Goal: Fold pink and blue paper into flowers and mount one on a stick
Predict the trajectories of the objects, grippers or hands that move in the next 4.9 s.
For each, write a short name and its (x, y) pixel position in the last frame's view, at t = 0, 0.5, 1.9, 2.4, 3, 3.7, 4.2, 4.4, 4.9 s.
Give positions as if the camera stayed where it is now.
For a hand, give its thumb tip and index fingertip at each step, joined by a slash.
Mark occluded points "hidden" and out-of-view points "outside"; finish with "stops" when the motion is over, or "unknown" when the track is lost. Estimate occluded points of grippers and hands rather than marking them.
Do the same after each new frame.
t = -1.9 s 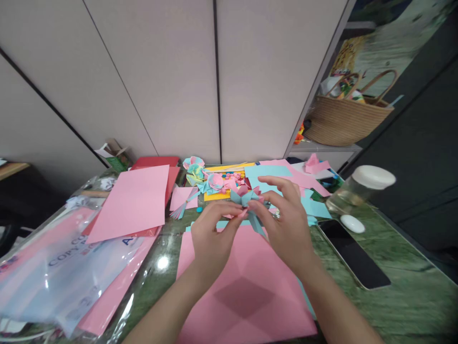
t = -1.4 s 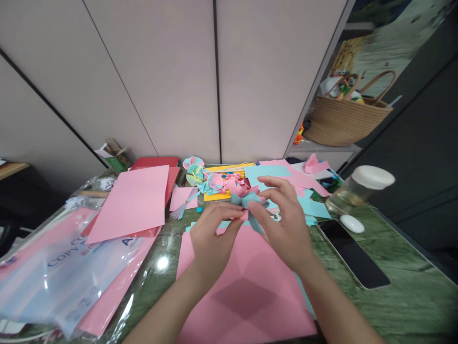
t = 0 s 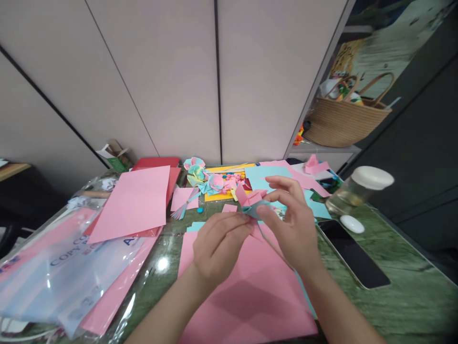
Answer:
pink and blue paper flower: (251, 206) (255, 213) (235, 213) (236, 218) (235, 216) (231, 231) (230, 235) (231, 235) (234, 238)
left hand: (245, 229)/(255, 230) (243, 234)/(256, 234) (225, 209)/(218, 210) (236, 207)/(231, 208) (235, 205)/(231, 206) (230, 212)/(228, 203) (230, 213)/(225, 210) (230, 214)/(225, 210) (235, 218)/(230, 215)
right hand: (254, 204)/(262, 210) (255, 206)/(258, 217) (254, 221)/(248, 204) (257, 213)/(241, 205) (254, 208)/(240, 207) (238, 221)/(231, 222) (243, 224)/(230, 227) (243, 226)/(232, 230) (240, 225)/(230, 231)

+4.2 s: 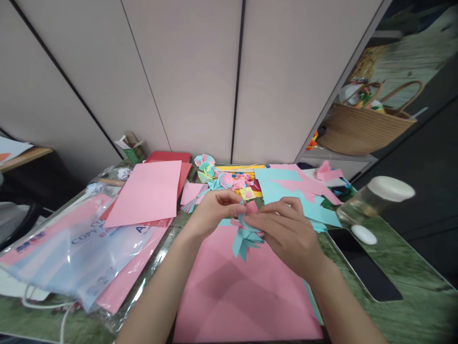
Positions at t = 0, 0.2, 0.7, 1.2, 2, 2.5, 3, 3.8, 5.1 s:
pink and blue paper flower: (247, 230) (248, 230) (251, 234) (249, 235) (249, 241) (249, 216) (252, 215) (262, 209) (253, 231)
left hand: (248, 209)/(242, 206) (248, 210)/(242, 206) (252, 214)/(246, 211) (250, 214)/(245, 211) (252, 226)/(246, 220) (239, 214)/(232, 211) (238, 217)/(230, 215) (254, 220)/(264, 217) (248, 215)/(246, 217)
right hand: (260, 221)/(247, 222) (261, 223)/(250, 226) (258, 221)/(248, 226) (259, 223)/(243, 226) (257, 234)/(246, 239) (267, 229)/(262, 210) (264, 219)/(259, 214) (284, 226)/(271, 217) (262, 227)/(245, 224)

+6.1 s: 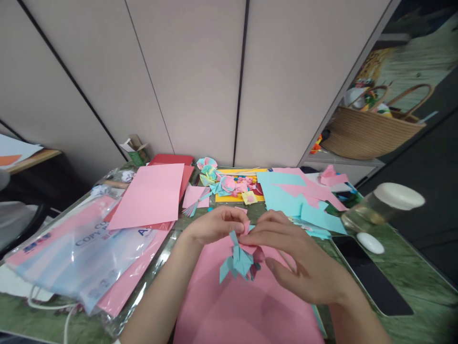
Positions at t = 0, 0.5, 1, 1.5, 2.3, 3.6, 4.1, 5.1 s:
pink and blue paper flower: (242, 256) (244, 241) (254, 206) (253, 203) (253, 203) (255, 209) (249, 199) (253, 210)
left hand: (247, 230)/(244, 232) (253, 221)/(243, 226) (260, 218)/(250, 189) (257, 219)/(249, 191) (256, 216)/(250, 194) (258, 224)/(253, 190) (245, 211)/(238, 185) (243, 223)/(245, 190)
right hand: (269, 260)/(242, 248) (252, 240)/(242, 232) (268, 212)/(260, 202) (267, 213)/(258, 199) (264, 215)/(256, 197) (270, 214)/(262, 208) (270, 213)/(271, 197) (272, 217)/(273, 215)

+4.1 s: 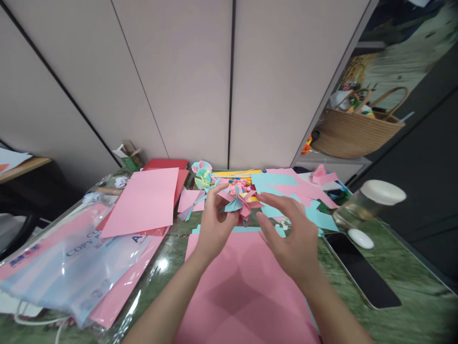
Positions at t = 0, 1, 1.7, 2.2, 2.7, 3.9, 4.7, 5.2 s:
pink and blue paper flower: (240, 201) (243, 212) (242, 219) (239, 220) (241, 216) (242, 213) (241, 215) (243, 218)
left hand: (236, 213)/(229, 187) (235, 224)/(236, 191) (237, 228)/(238, 194) (245, 225)/(236, 195) (241, 219)/(240, 194) (242, 223)/(233, 193) (240, 219)/(235, 200) (239, 218)/(248, 206)
right hand: (259, 214)/(260, 198) (260, 217)/(262, 216) (257, 221)/(254, 221) (259, 223)/(250, 228) (252, 221)/(253, 219) (253, 234)/(246, 234) (251, 221)/(253, 219) (257, 212)/(254, 210)

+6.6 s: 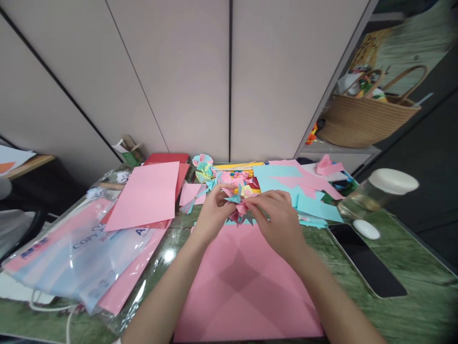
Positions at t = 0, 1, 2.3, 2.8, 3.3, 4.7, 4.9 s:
pink and blue paper flower: (240, 204) (242, 209) (245, 222) (250, 227) (250, 230) (259, 200) (257, 199)
left hand: (235, 207)/(236, 190) (238, 214)/(240, 194) (228, 228)/(242, 199) (232, 234)/(256, 228) (236, 223)/(250, 224) (240, 200)/(240, 198) (231, 195)/(236, 189)
right hand: (251, 204)/(244, 207) (261, 205)/(249, 200) (259, 220)/(254, 226) (271, 228)/(258, 233) (269, 228)/(262, 234) (270, 205)/(265, 202) (269, 200)/(269, 198)

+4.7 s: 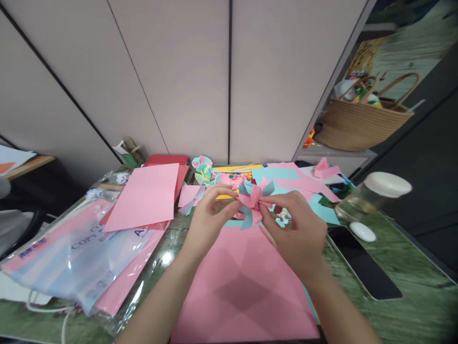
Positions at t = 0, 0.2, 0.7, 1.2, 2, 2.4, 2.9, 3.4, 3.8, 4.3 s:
pink and blue paper flower: (255, 202) (254, 200) (253, 207) (246, 209) (240, 222) (240, 226) (239, 229) (239, 225) stops
left hand: (237, 201)/(237, 199) (229, 196)/(233, 191) (235, 204)/(240, 197) (239, 219)/(235, 188) (235, 229)/(244, 208) (238, 234)/(244, 214) (236, 234)/(241, 218) (233, 230)/(243, 209) (238, 220)/(235, 216) (238, 225)/(239, 213)
right hand: (266, 207)/(260, 203) (265, 202)/(265, 199) (260, 204)/(264, 204) (260, 211)/(254, 215) (253, 221)/(250, 218) (252, 223)/(248, 220) (250, 226)/(251, 220) (246, 228)/(247, 217) (251, 219)/(248, 210) (250, 222)/(253, 226)

